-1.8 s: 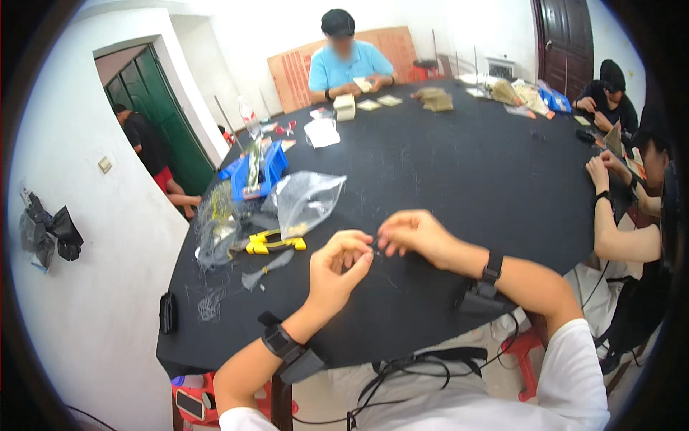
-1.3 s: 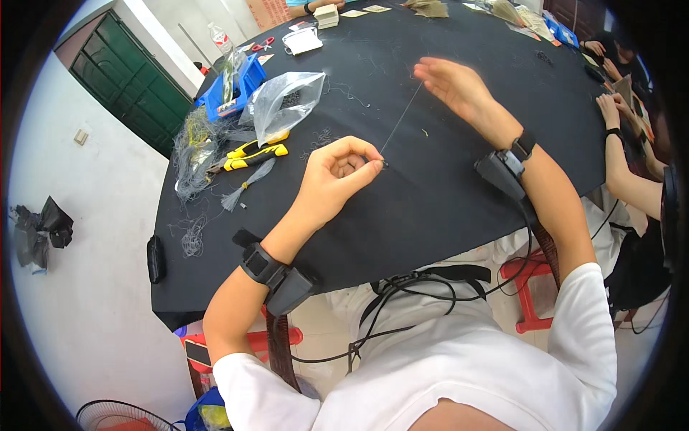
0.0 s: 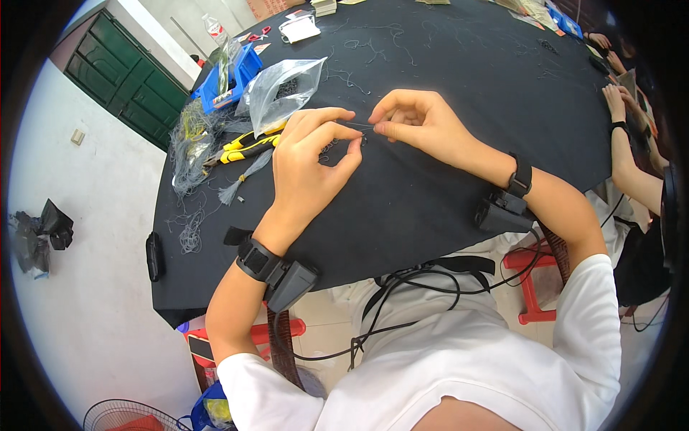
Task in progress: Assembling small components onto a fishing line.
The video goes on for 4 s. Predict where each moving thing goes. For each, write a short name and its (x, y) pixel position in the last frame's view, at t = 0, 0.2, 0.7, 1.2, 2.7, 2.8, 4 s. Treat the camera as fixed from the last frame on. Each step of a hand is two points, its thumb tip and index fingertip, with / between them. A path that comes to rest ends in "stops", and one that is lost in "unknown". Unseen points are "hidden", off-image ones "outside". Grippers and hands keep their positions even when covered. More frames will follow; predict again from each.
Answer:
thin gray fishing line: (362, 125) (364, 128) (362, 122) (363, 125) (370, 140) stops
right hand: (382, 128)/(375, 125) (378, 132)/(374, 128) (380, 128)/(374, 122) (379, 129)/(373, 123) (377, 144)/(379, 145) (377, 143)/(379, 144) (375, 153)/(376, 152)

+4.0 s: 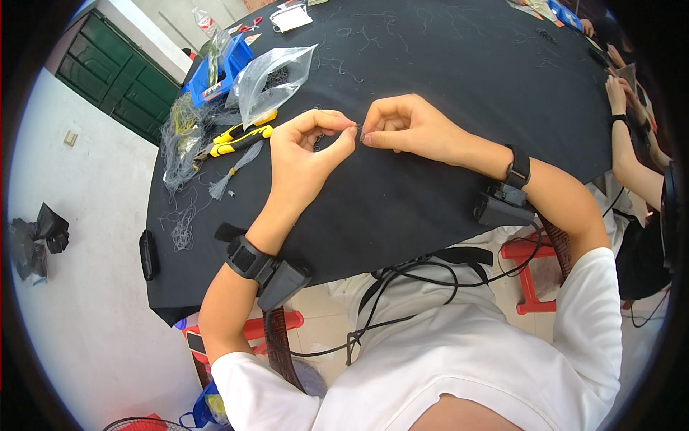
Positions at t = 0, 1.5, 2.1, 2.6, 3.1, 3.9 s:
small dark fishing swivel: (358, 127) (344, 124) (356, 135) (364, 135) (354, 124) (379, 143)
left hand: (352, 135)/(351, 126) (341, 127)/(340, 123) (352, 140)/(352, 134) (354, 141)/(354, 132) (349, 129)/(347, 122) (363, 149)/(363, 140)
right hand: (368, 142)/(369, 142) (374, 120)/(376, 121) (376, 126)/(375, 122) (370, 132)/(370, 135) (371, 151)/(373, 142) (372, 130)/(374, 131)

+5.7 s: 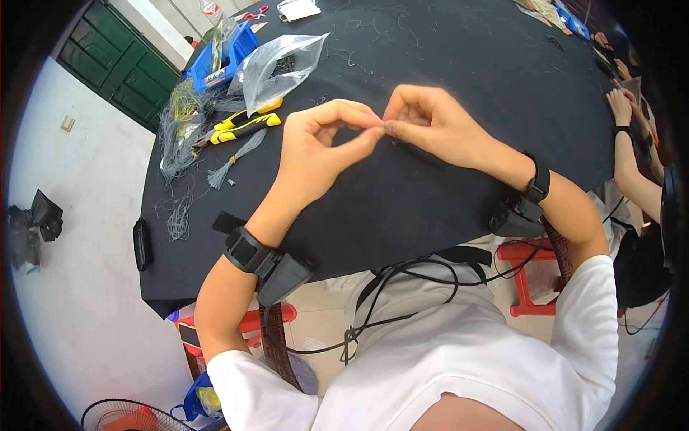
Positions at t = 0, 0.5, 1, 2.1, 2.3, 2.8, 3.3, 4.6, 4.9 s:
thin gray fishing line: (385, 128) (390, 127) (375, 128) (393, 145) (393, 120) (386, 149) (398, 165) (372, 131) (331, 109)
small dark fishing swivel: hidden (400, 142) (374, 113) (396, 134) (401, 138) (399, 132) (398, 126) hidden hidden
left hand: (377, 139)/(378, 127) (386, 146)/(388, 137) (364, 119)/(366, 109) (375, 129)/(375, 119) (387, 141)/(389, 131) (368, 120)/(368, 112) (382, 130)/(384, 119) (362, 126)/(354, 118) (287, 92)/(272, 90)
right hand: (389, 129)/(394, 129) (390, 118)/(397, 115) (381, 148)/(390, 145) (387, 124)/(394, 121) (389, 105)/(395, 107) (379, 130)/(386, 132) (383, 121)/(386, 128) (379, 137)/(376, 144) (388, 140)/(392, 148)

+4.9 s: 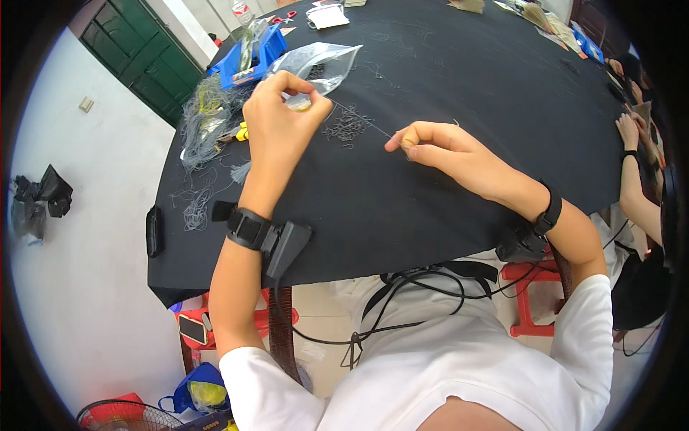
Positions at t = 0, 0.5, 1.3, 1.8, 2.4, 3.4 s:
thin gray fishing line: (361, 119) (336, 116) (364, 78) (404, 124) (403, 127) (386, 96)
left hand: (319, 98)/(305, 94) (255, 91)/(245, 92) (274, 77)/(272, 74) (396, 131)/(396, 111) (385, 131)/(399, 112) (343, 108)/(345, 89)
right hand: (412, 152)/(415, 160) (419, 155)/(418, 165) (455, 69)/(449, 78) (418, 134)/(402, 128) (414, 138)/(411, 133) (422, 102)/(424, 105)

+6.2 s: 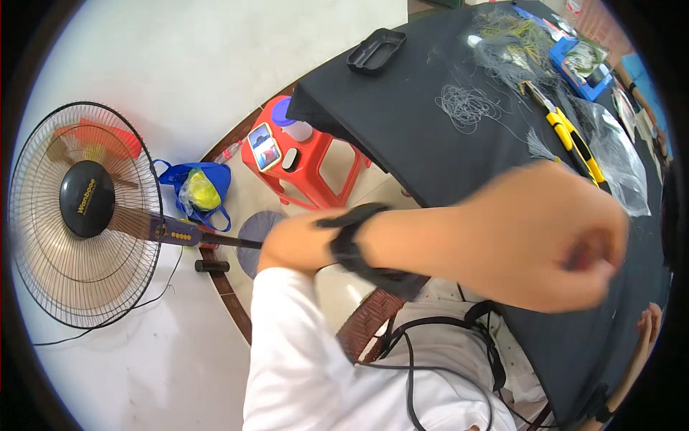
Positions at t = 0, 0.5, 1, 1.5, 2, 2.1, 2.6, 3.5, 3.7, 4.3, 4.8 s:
thin gray fishing line: hidden hidden hidden hidden hidden hidden hidden (619, 317) (624, 305) (607, 279) (586, 253)
left hand: (594, 271)/(592, 266) (629, 269)/(625, 272) (620, 280)/(616, 281) (620, 262)/(617, 265) (621, 273)/(612, 283) (629, 261)/(622, 275) (638, 245)/(630, 258) (625, 309)/(622, 311) (625, 303)/(620, 299) (637, 139)/(637, 127) (644, 100)/(638, 87)

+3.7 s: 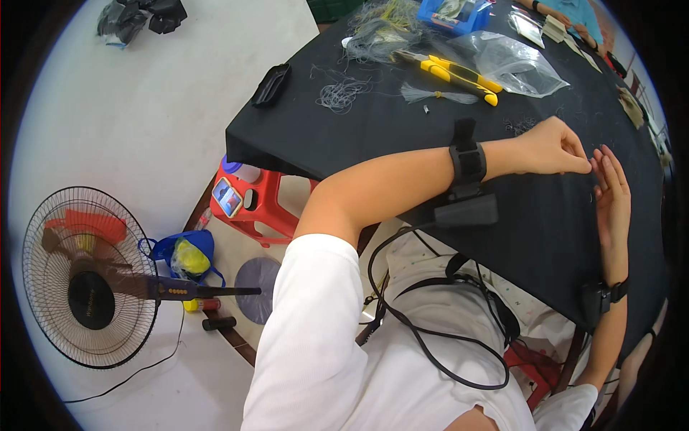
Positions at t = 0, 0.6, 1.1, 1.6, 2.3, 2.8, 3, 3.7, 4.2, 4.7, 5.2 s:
thin gray fishing line: (593, 178) (553, 163) (511, 150) (531, 184) (533, 186) (546, 186) (556, 183) (556, 180) (559, 173) (570, 170) (569, 174)
small metal fishing component: hidden hidden hidden hidden (572, 152) (574, 167) (571, 174) (571, 168) (571, 167) (570, 165) (568, 173)
left hand: (586, 170)/(581, 171) (505, 27)/(502, 19) outside (530, 156)/(535, 151) (573, 152)/(572, 148) (568, 166)/(574, 159) (567, 171)/(573, 167) (569, 171)/(567, 168) (572, 167)/(566, 167) (572, 163)/(567, 164) (567, 174)/(563, 173)
right hand: (607, 161)/(601, 146) (611, 170)/(602, 156) (587, 180)/(579, 169) (574, 183)/(567, 176) (576, 183)/(569, 174) (582, 177)/(570, 170) (581, 178)/(570, 175) (582, 179)/(575, 172) (583, 179)/(576, 169) (578, 182)/(571, 171) (577, 182)/(571, 172)

